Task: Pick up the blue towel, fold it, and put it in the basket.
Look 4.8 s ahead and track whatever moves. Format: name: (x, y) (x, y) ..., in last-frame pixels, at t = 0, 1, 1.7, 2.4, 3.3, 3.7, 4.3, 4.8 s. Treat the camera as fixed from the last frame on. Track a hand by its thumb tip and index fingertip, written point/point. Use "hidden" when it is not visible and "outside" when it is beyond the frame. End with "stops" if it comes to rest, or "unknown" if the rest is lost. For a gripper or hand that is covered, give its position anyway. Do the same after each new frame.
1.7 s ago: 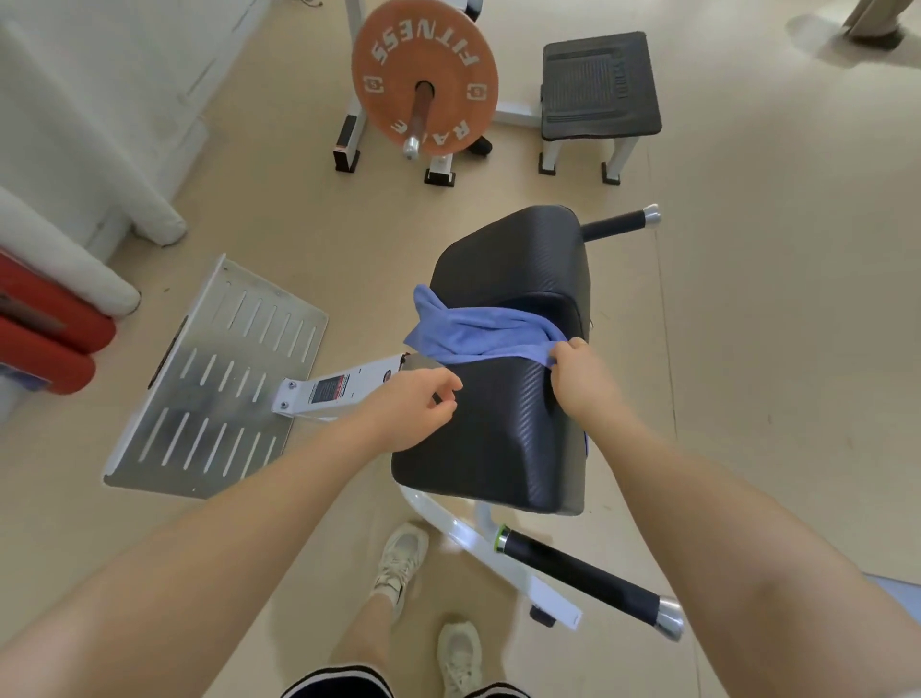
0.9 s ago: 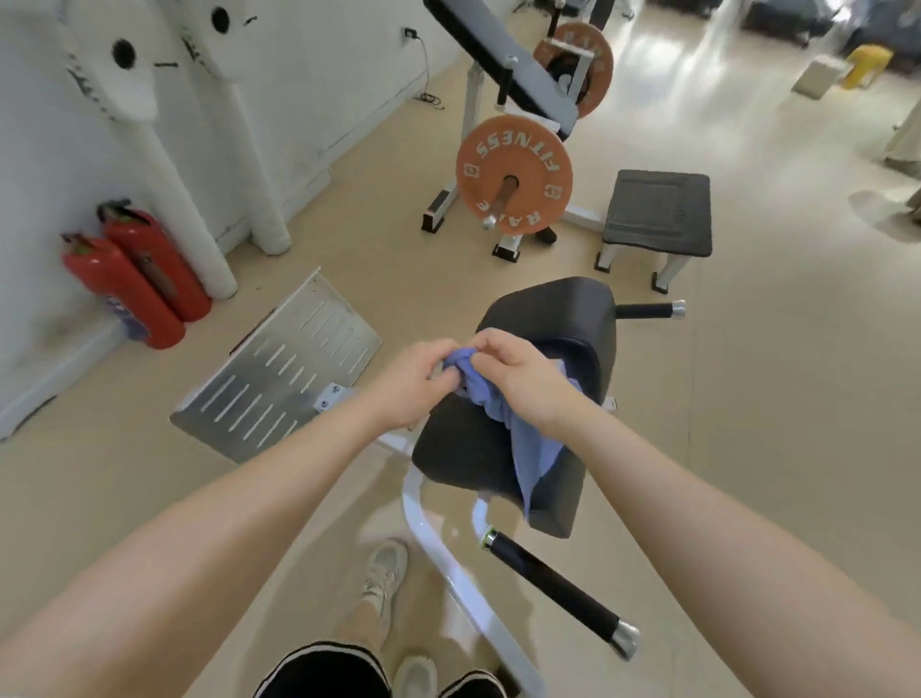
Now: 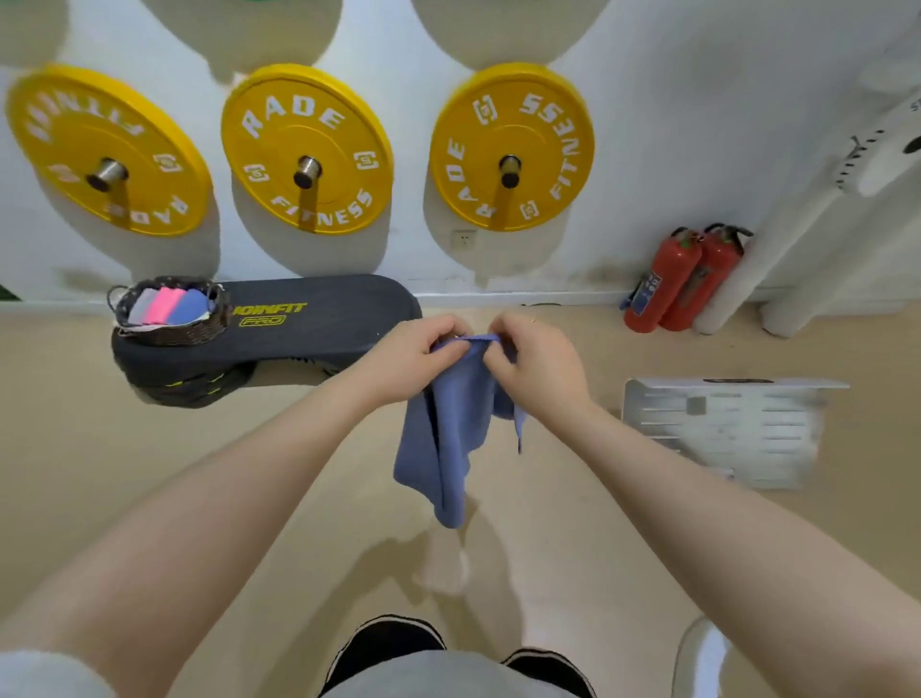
blue towel: (453, 417) (298, 229) (279, 231) (319, 319) (305, 327) (296, 328) (302, 330) (306, 323)
left hand: (466, 341)/(478, 349) (227, 202)/(238, 207) (236, 222)/(241, 232) (290, 280)/(287, 281) (252, 333)/(247, 336) (223, 328)/(218, 332) (311, 308)/(316, 307) (350, 314)/(349, 294)
right hand: (494, 342)/(493, 344) (351, 189)/(347, 195) (329, 218)/(325, 223) (355, 273)/(359, 279) (269, 288)/(270, 288) (247, 285)/(240, 281) (336, 302)/(341, 303) (369, 306)/(371, 301)

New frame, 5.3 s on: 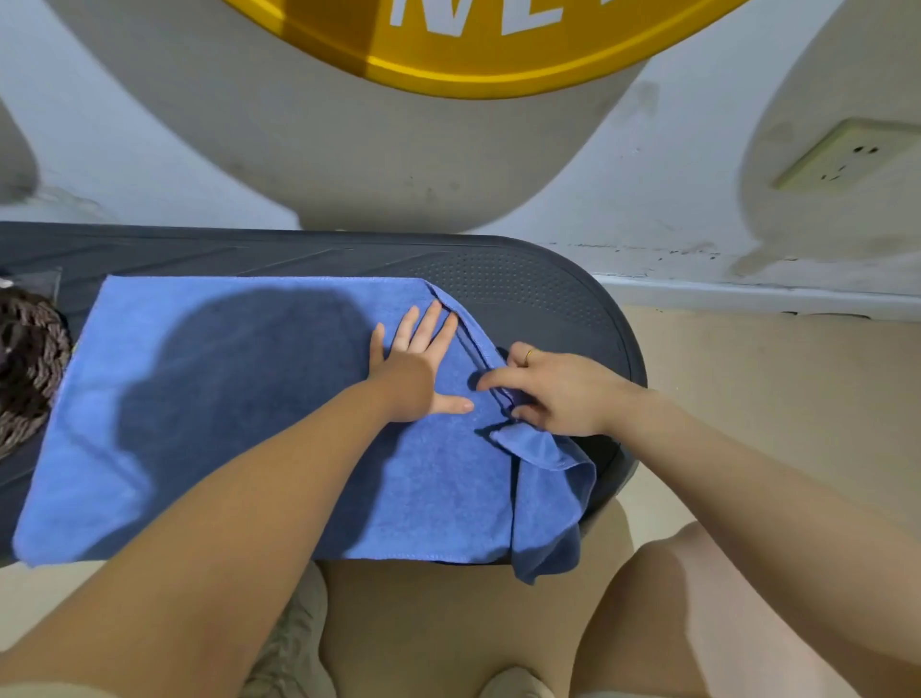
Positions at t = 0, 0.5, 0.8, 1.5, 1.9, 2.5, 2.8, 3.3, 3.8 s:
blue towel: (317, 410) (336, 407) (356, 408) (346, 402) (357, 414) (365, 426) (365, 424) (360, 411) (324, 413)
left hand: (474, 402)/(452, 311) (476, 404)/(461, 298) (470, 408)/(447, 289) (473, 404)/(474, 322) (528, 409)/(537, 379) (648, 425)/(645, 410) (619, 421)/(621, 409) (559, 442)/(538, 444) (501, 441)/(513, 434)
right hand: (510, 407)/(478, 380) (607, 312)/(578, 309) (624, 265)/(602, 262) (593, 405)/(598, 349) (625, 433)/(649, 422) (625, 416)/(594, 382) (592, 369)/(596, 405) (616, 313)/(636, 300) (578, 308)/(591, 291)

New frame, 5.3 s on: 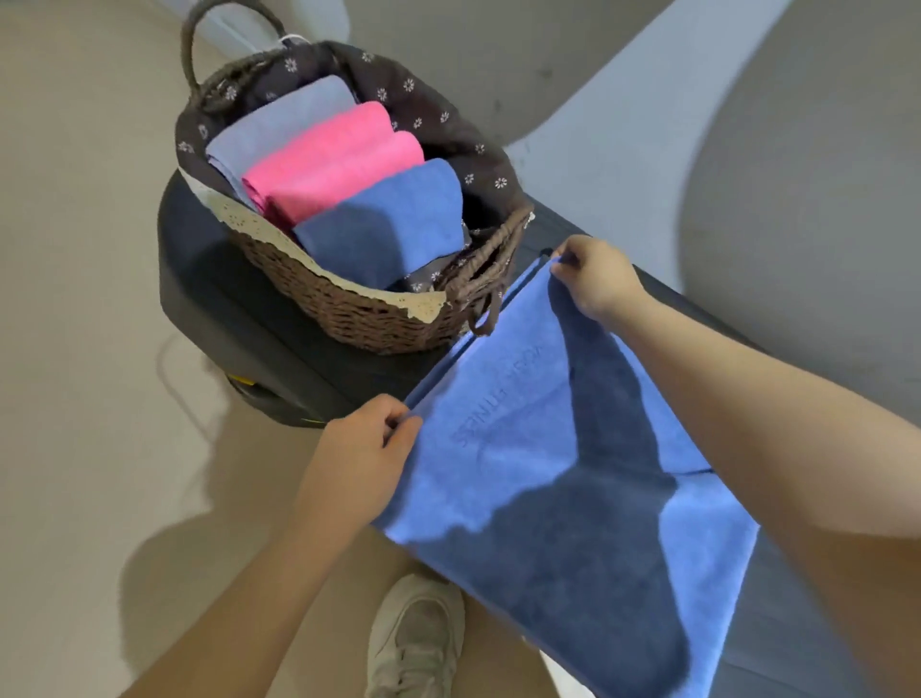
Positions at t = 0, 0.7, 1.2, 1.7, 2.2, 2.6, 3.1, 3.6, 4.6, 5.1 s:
blue towel: (568, 475) (569, 473) (586, 472) (576, 463) (677, 420) (692, 434) (721, 444) (709, 431) (711, 524) (696, 539)
left hand: (413, 410)/(410, 432) (503, 395)/(507, 384) (602, 306)/(609, 302) (576, 284)/(564, 273) (666, 224)/(674, 226) (611, 312)/(591, 313) (541, 399)/(505, 393) (521, 371)/(499, 363) (481, 497)/(466, 504) (522, 424)/(505, 434)
right hand: (563, 259)/(556, 263) (627, 298)/(634, 306) (758, 408)/(765, 418) (782, 407)/(808, 430) outside (838, 456)/(842, 444) (811, 554)/(821, 561) (781, 609)/(807, 611) outside outside

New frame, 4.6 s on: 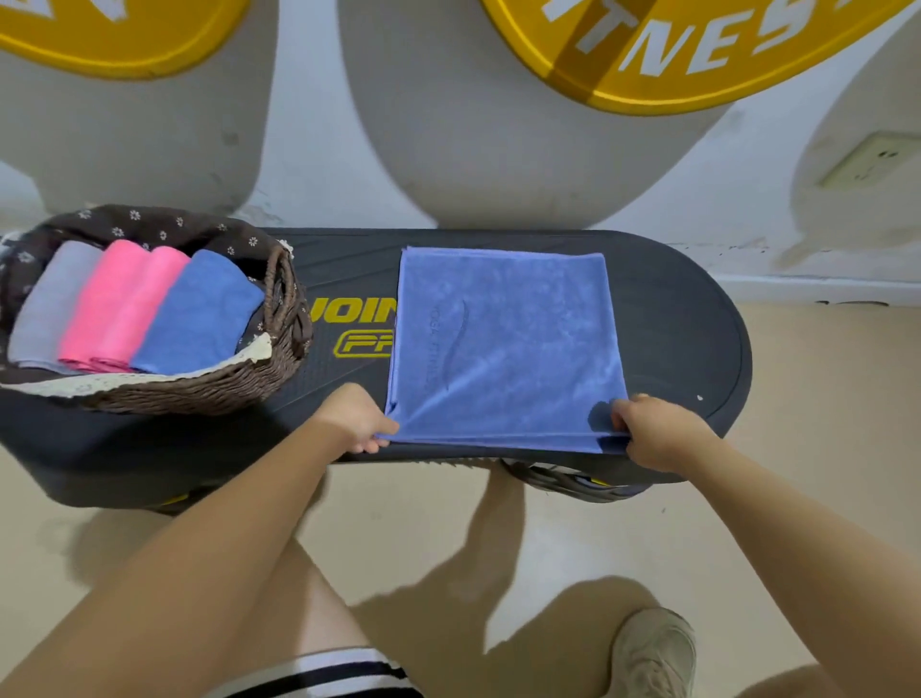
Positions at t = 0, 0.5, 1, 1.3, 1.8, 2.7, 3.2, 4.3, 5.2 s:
blue towel: (505, 345) (503, 358) (504, 360) (500, 370) (502, 365) (512, 331) (512, 330) (516, 321) (513, 343)
left hand: (390, 430)/(380, 438) (384, 373)/(373, 384) (401, 293)/(390, 299) (408, 258)/(410, 251) (407, 232)/(409, 236) (495, 337)/(467, 324) (506, 410)/(499, 385) (483, 393)/(506, 373) (415, 318)/(422, 329)
right hand: (620, 437)/(624, 429) (589, 407)/(604, 421) (606, 319)/(604, 331) (599, 268)/(590, 263) (602, 252)/(606, 257) (558, 349)/(563, 319) (627, 407)/(637, 380) (650, 393)/(645, 398) (628, 308)/(627, 316)

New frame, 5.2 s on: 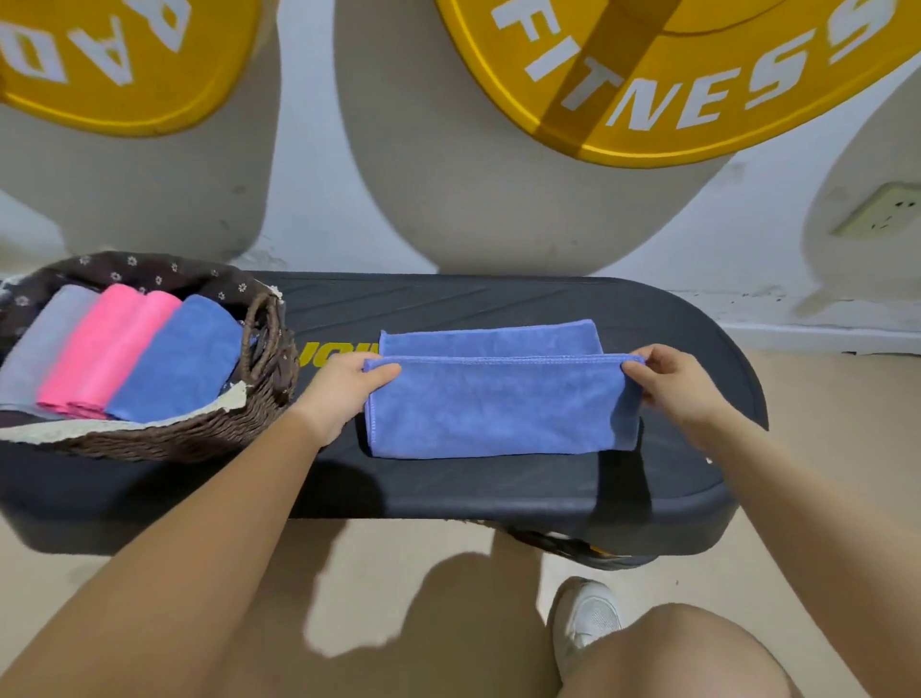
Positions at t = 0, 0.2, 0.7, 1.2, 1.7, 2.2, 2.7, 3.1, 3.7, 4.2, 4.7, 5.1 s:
blue towel: (501, 396) (496, 384) (495, 379) (497, 379) (496, 378) (524, 381) (480, 378) (474, 386) (477, 384) (453, 379) (434, 384) (430, 386)
left hand: (398, 367)/(405, 379) (394, 330)/(392, 346) (392, 328)/(378, 322) (483, 406)/(449, 368) (514, 381)/(490, 331) (592, 383)/(586, 338) (456, 358)/(452, 332) (439, 380)/(454, 351) (471, 408)/(489, 370) (444, 371)/(457, 347) (414, 366)/(431, 310) (401, 384)/(429, 335)
right hand: (624, 361)/(623, 370) (606, 325)/(607, 337) (589, 316)/(602, 322) (533, 369)/(542, 335) (592, 379)/(605, 358) (610, 359)/(593, 330) (497, 375)/(468, 354) (489, 403)/(501, 356) (527, 395)/(538, 371) (453, 364)/(461, 357) (427, 406)/(447, 359) (416, 412)/(457, 392)

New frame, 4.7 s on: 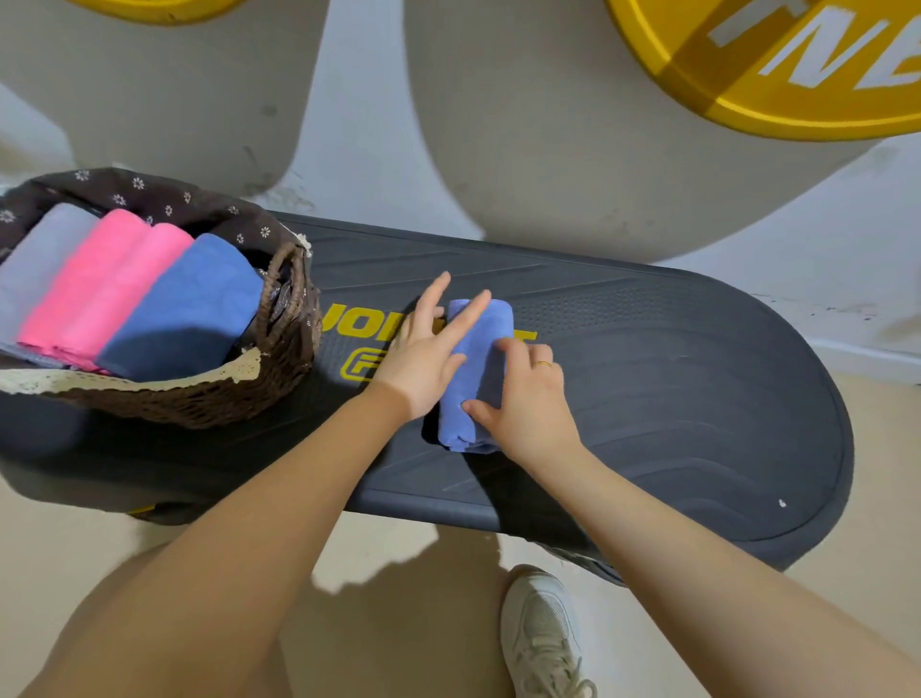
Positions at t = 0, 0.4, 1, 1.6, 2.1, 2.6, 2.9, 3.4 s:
blue towel: (476, 374) (469, 374) (473, 362) (126, 229) (217, 297) (227, 289) (231, 295) (234, 294)
left hand: (454, 349)/(483, 287) (436, 368)/(475, 316) (447, 381)/(457, 325) (110, 271)/(66, 202) (199, 328)/(155, 284) (183, 347)/(177, 276) (155, 287)/(159, 289) (140, 301)/(108, 284)
right hand: (465, 400)/(494, 347) (451, 403)/(497, 384) (522, 373)/(497, 316) (137, 198)/(167, 160) (243, 295)/(216, 254) (243, 225)/(221, 202) (211, 296)/(237, 265) (234, 328)/(265, 252)

